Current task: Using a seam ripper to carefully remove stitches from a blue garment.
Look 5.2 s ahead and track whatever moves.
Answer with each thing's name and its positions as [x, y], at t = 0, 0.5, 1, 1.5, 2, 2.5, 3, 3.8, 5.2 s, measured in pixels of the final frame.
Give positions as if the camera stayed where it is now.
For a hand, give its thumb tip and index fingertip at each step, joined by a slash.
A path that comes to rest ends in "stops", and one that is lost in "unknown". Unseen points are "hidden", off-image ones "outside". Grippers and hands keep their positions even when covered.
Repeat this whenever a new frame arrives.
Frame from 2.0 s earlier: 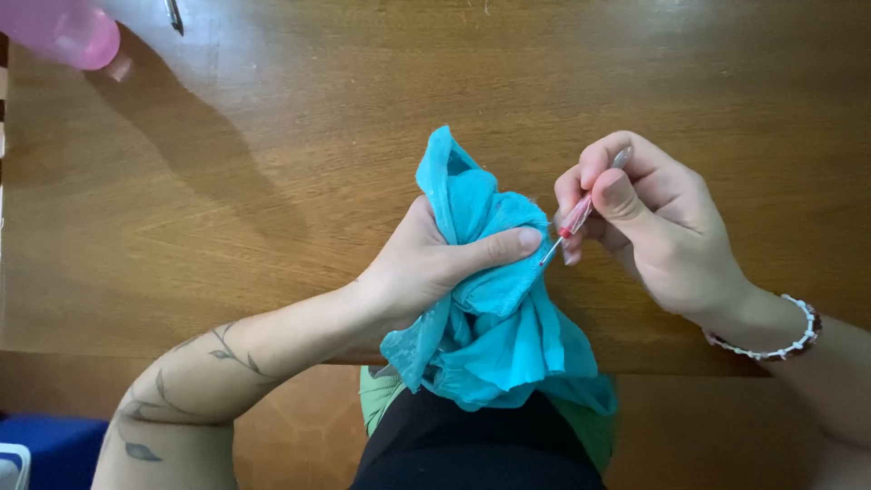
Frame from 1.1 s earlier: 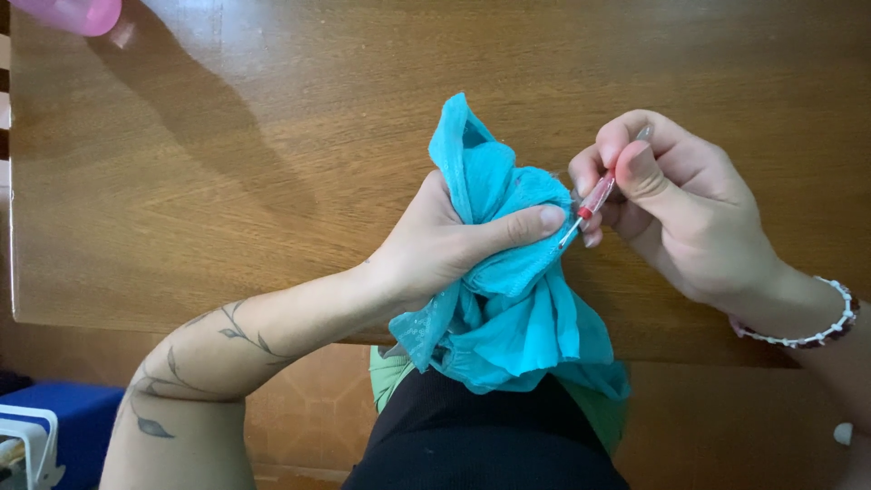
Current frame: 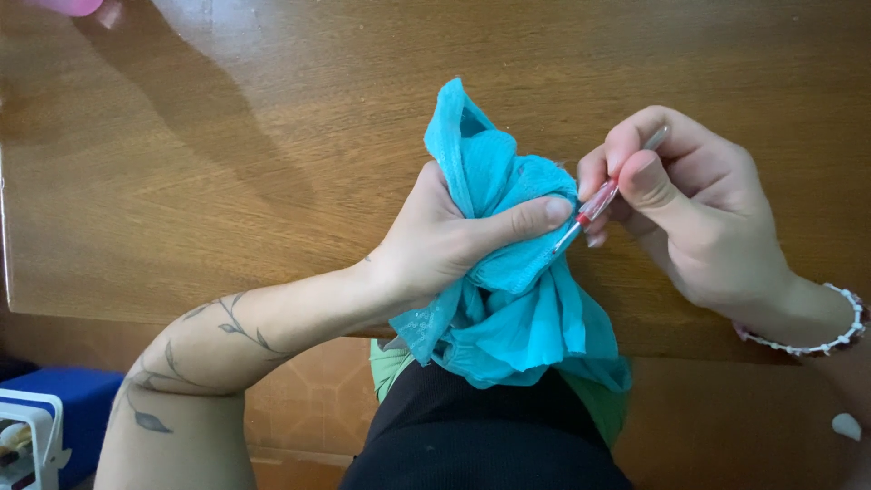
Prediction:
turquoise blue garment: [509, 265] [493, 256] [527, 257] [519, 256] [517, 254] [513, 253] [513, 255] [511, 257] [504, 253]
red and clear seam ripper: [600, 200] [558, 293] [659, 182] [660, 181] [643, 186] [616, 199] [622, 195] [632, 191] [591, 224]
left hand: [561, 212]/[540, 213] [526, 146]/[496, 164] [563, 228]/[540, 217] [554, 230]/[558, 183] [557, 226]/[560, 181] [554, 224]/[547, 200] [555, 228]/[547, 196] [554, 228]/[550, 199] [547, 213]/[528, 176]
right hand: [632, 163]/[612, 180] [583, 263]/[567, 278] [714, 154]/[696, 148] [710, 148]/[696, 143] [679, 157]/[667, 151] [645, 170]/[632, 171] [655, 159]/[633, 172] [669, 154]/[648, 161] [622, 192]/[603, 203]

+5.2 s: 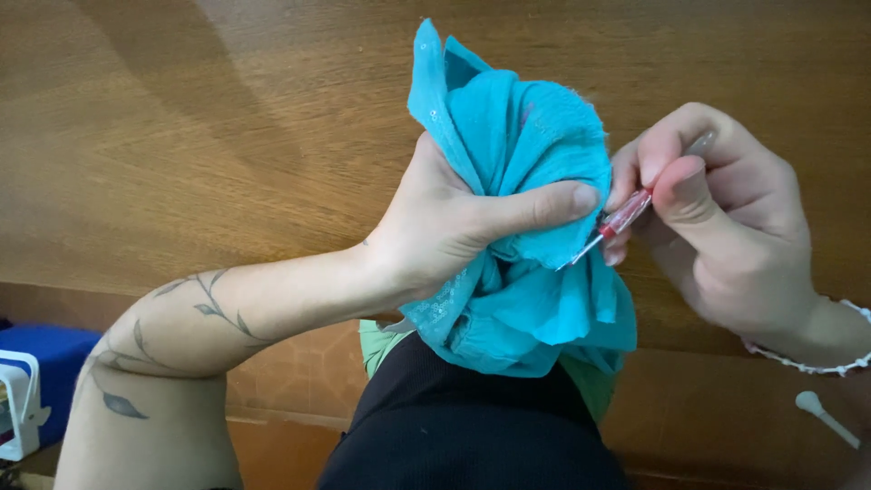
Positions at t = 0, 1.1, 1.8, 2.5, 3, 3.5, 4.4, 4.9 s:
turquoise blue garment: [528, 242] [539, 233] [553, 244] [548, 206] [549, 205] [547, 205] [532, 244] [531, 228]
red and clear seam ripper: [627, 212] [700, 201] [745, 200] [748, 181] [715, 184] [689, 197] [632, 216] [689, 221]
left hand: [586, 199]/[561, 152] [590, 202]/[585, 162] [601, 219]/[601, 190] [604, 239]/[591, 211] [607, 237]/[586, 205] [606, 235]/[585, 208] [597, 217]/[573, 203] [571, 162]/[516, 162]
right hand: [674, 178]/[642, 188] [586, 244]/[686, 219] [743, 126]/[748, 171] [850, 154]/[793, 135] [801, 141]/[753, 135] [761, 153]/[712, 157] [685, 182]/[649, 192] [753, 125]/[708, 189]

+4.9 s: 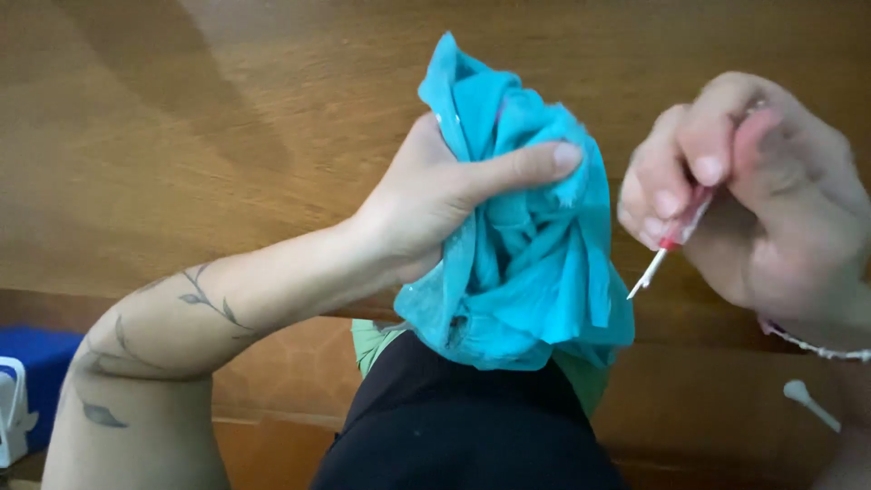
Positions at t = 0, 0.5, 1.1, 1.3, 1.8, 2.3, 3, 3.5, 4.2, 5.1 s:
turquoise blue garment: [528, 225] [537, 225] [542, 221] [546, 232] [534, 228] [528, 232] [535, 203] [536, 206] [527, 200] [525, 205]
red and clear seam ripper: [687, 218] [693, 196] [715, 195] [734, 183] [717, 211] [738, 200] [809, 200] [769, 191] [741, 219] [717, 198]
left hand: [569, 158]/[513, 158] [591, 169]/[537, 167] [567, 167]/[568, 137] [568, 151]/[529, 190] [592, 196]/[564, 166] [588, 202]/[538, 186] [589, 246]/[595, 194] [584, 249]/[586, 214] [584, 234]/[570, 202] [587, 239]/[560, 211]
right hand: [753, 121]/[707, 186] [600, 206]/[598, 189] [627, 198]/[630, 201] [642, 180]/[641, 180] [622, 220]/[639, 223] [638, 196]/[637, 192] outside/[831, 169] [817, 180]/[803, 152] [780, 173]/[735, 209] [763, 158]/[703, 196]

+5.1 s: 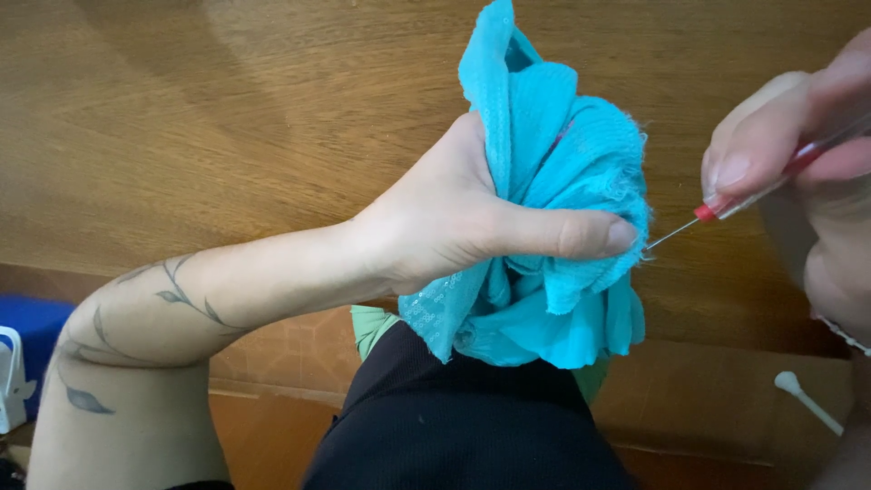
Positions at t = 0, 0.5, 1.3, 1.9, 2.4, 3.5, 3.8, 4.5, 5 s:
turquoise blue garment: [551, 197] [552, 194] [548, 194] [532, 215] [546, 185] [543, 178] [544, 178] [545, 178] [538, 177]
red and clear seam ripper: [755, 191] [735, 193] [696, 211] [699, 258] [758, 188] [731, 196] [718, 195] [704, 180] [706, 174]
left hand: [625, 240]/[590, 205] [629, 230]/[600, 205] [627, 230]/[595, 210] [596, 151]/[555, 148] [608, 217]/[586, 176] [616, 212]/[588, 192] [620, 213]/[583, 181] [623, 213]/[573, 192] [619, 211]/[569, 189]
right hand: [819, 147]/[736, 186] [814, 172]/[774, 95] [759, 187]/[747, 161] [781, 208]/[798, 199] [813, 152]/[768, 155] [818, 169]/[811, 112] [793, 166]/[767, 129] [775, 149]/[774, 96] [776, 140]/[771, 84]

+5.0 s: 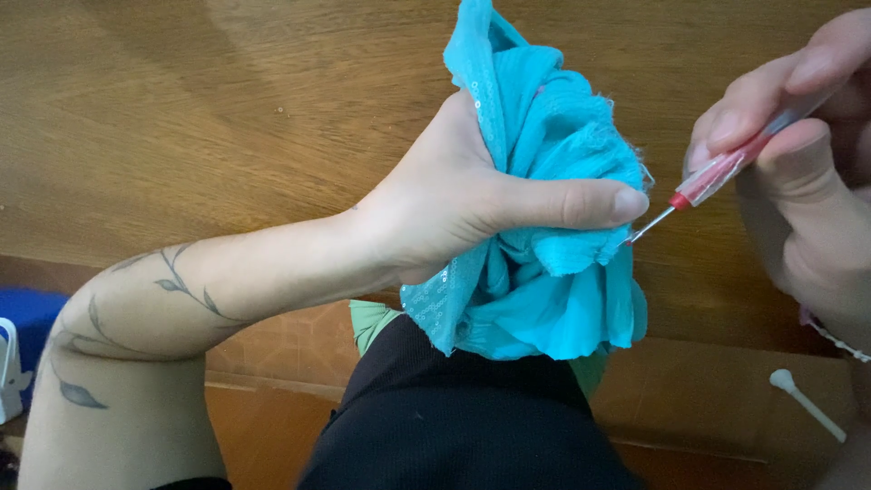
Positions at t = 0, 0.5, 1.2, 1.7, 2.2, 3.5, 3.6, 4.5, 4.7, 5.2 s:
turquoise blue garment: [547, 174] [549, 175] [544, 172] [545, 168] [543, 170] [528, 171] [527, 172] [527, 172] [538, 157] [610, 198]
red and clear seam ripper: [716, 173] [717, 181] [712, 220] [685, 237] [678, 207] [743, 257] [745, 259] [719, 297] [713, 307] outside
left hand: [631, 211]/[578, 187] [630, 210]/[577, 187] [626, 202]/[586, 190] [627, 200]/[578, 191] [625, 208]/[590, 195] [612, 194]/[580, 168] [612, 194]/[578, 168] [615, 188]/[573, 172] [634, 176]/[588, 157] [732, 82]/[647, 39]
right hand: [790, 139]/[786, 81] [792, 149]/[798, 91] [805, 208]/[792, 214] [757, 267]/[799, 237] [754, 177]/[758, 127] [846, 286]/[804, 279] [846, 279]/[798, 273] unknown

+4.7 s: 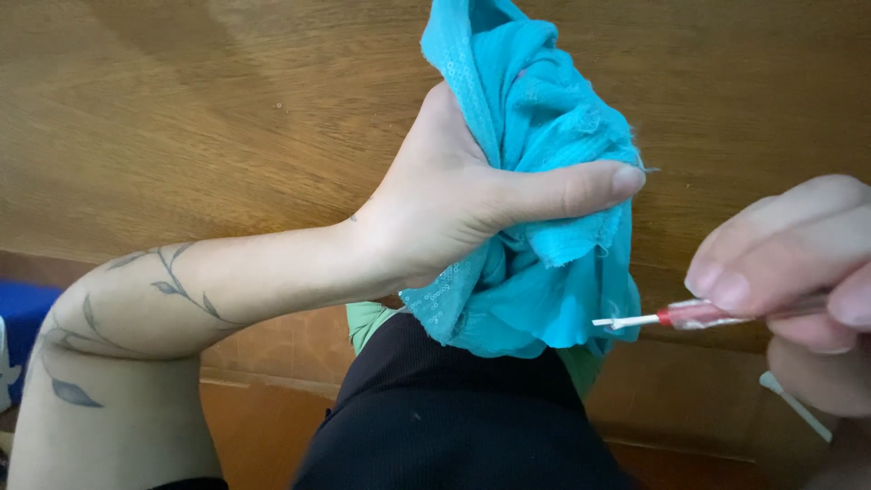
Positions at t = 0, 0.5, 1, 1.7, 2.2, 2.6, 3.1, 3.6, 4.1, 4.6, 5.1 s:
turquoise blue garment: [539, 166] [609, 207] [593, 143] [580, 108] [579, 112] [575, 115] [567, 126] [563, 126] [571, 94] [570, 104] [560, 109]
red and clear seam ripper: [708, 314] outside outside outside outside outside outside [763, 7] outside outside outside
left hand: [632, 186]/[587, 167] [723, 98]/[643, 56] outside outside outside [643, 3]/outside [636, 46]/outside [644, 48]/outside outside outside outside
right hand: [815, 310]/[795, 303] outside outside outside outside outside outside outside outside outside outside

